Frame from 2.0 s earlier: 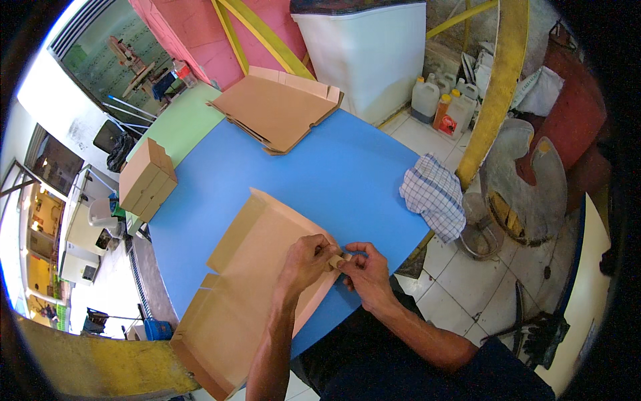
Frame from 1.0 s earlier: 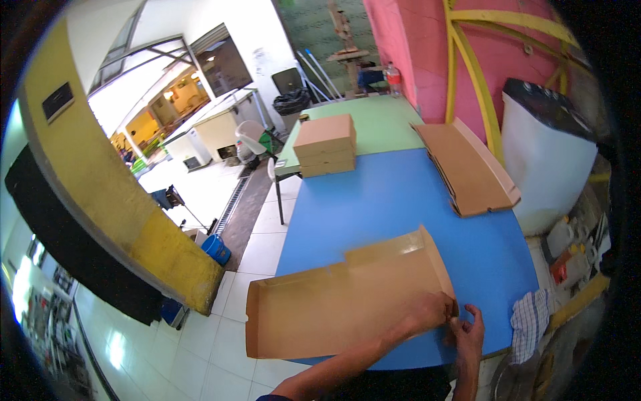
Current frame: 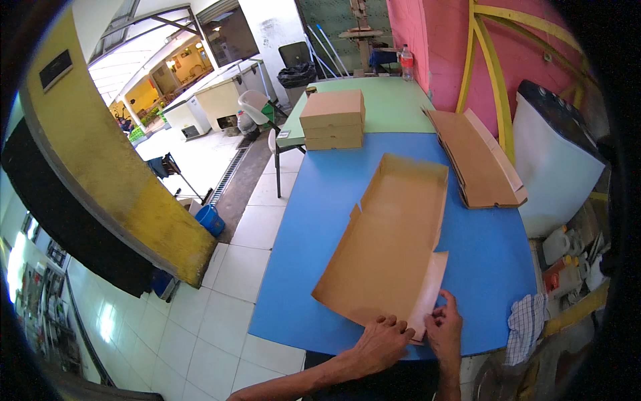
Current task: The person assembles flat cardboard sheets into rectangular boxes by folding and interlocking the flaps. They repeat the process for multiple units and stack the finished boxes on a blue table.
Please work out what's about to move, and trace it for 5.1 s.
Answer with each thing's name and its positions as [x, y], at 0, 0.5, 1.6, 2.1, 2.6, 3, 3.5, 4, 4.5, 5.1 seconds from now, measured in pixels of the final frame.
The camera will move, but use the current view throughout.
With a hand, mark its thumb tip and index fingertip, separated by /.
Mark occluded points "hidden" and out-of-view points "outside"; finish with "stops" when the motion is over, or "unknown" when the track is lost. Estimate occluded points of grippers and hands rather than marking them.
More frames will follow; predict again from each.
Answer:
brown cardboard pizza box: [391, 241] [391, 240] [397, 239] [393, 240] [396, 264] [396, 285] [397, 275] [394, 294] [399, 306] [383, 264]
left hand: [400, 352]/[404, 335] [393, 328]/[387, 330] [394, 324]/[394, 320] [396, 323]/[394, 323] [358, 291]/[345, 275] [352, 295]/[348, 272] [360, 274]/[356, 274] [359, 282]/[349, 274] [354, 309]/[349, 301] [336, 263]/[322, 251]
right hand: [424, 320]/[439, 294] [405, 326]/[432, 294] [398, 323]/[414, 304] [405, 321]/[422, 298] [421, 345]/[440, 314] [424, 305]/[441, 281] [429, 283]/[442, 259] [436, 278]/[452, 259] [442, 295]/[451, 280] [421, 266]/[427, 257]

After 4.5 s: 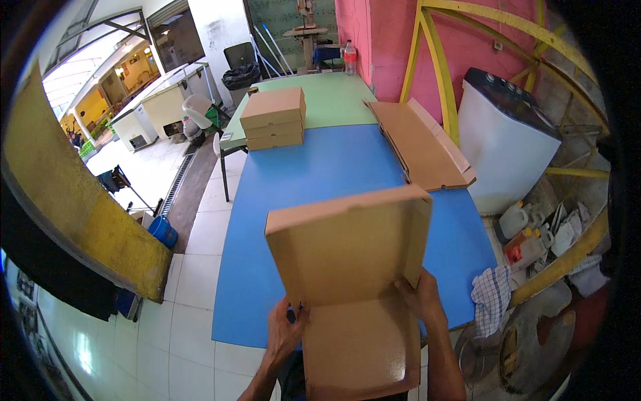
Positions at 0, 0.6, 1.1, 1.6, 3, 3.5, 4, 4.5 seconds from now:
brown cardboard pizza box: [354, 296] [331, 256] [308, 235] [300, 235] [300, 235] [298, 236] [327, 233] [343, 238]
left hand: [308, 303]/[303, 296] [283, 260]/[268, 249] [354, 231]/[353, 232] [351, 236]/[347, 239] [343, 242]/[345, 241] [342, 244]/[343, 240] [285, 245]/[272, 238] [308, 259]/[298, 249]
right hand: [396, 280]/[403, 264] [370, 254]/[376, 245] [349, 249]/[349, 231] [357, 234]/[357, 231] [348, 237]/[350, 228] [349, 238]/[355, 228] [383, 241]/[380, 234] [365, 241]/[368, 235]

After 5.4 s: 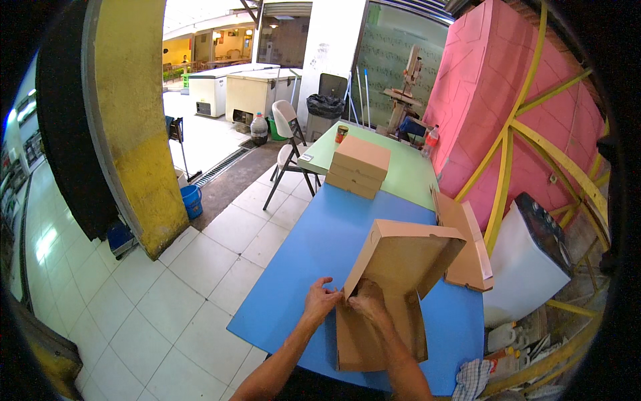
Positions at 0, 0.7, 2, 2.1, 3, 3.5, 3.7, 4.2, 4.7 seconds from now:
brown cardboard pizza box: [389, 291] [391, 294] [388, 297] [388, 297] [389, 297] [393, 301] [376, 295] [366, 313] [361, 304]
left hand: [339, 291]/[330, 281] [342, 294]/[339, 289] [337, 294]/[329, 284] [337, 294]/[329, 283] [343, 305]/[336, 275] [354, 292]/[352, 267] [328, 278]/[333, 262] [296, 334]/[308, 301] [316, 332]/[312, 311]
right hand: [347, 297]/[350, 290] [350, 295]/[349, 295] [343, 301]/[344, 295] [343, 302]/[344, 295] [344, 298]/[344, 295] [430, 299]/[436, 290] [420, 302]/[423, 292] [407, 346]/[421, 323] [374, 359]/[391, 335]

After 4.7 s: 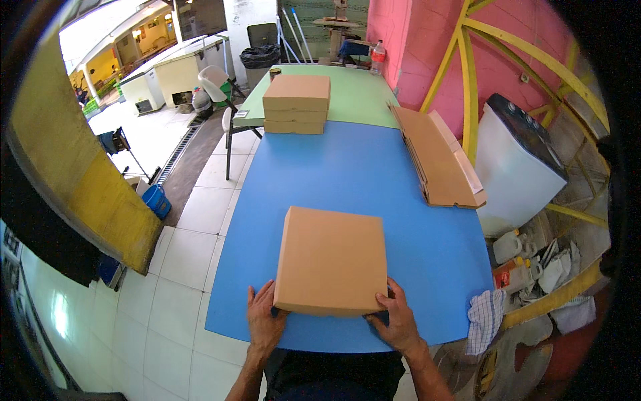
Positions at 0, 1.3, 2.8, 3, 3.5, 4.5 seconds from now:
brown cardboard pizza box: [333, 261] [336, 216] [294, 83] stops
flat brown cardboard sheet: [439, 157] [439, 157] [439, 157] [439, 157] [439, 153] [479, 125]
left hand: [294, 304]/[283, 283] [290, 257]/[281, 237] [296, 202]/[293, 202] [294, 205]/[291, 204] [293, 201]/[290, 200] [292, 199]/[288, 198]
right hand: [367, 319]/[377, 290] [370, 271]/[390, 240] [326, 80]/[332, 78] [347, 105]/[360, 99] [427, 170]/[430, 171] [506, 66]/[492, 61]

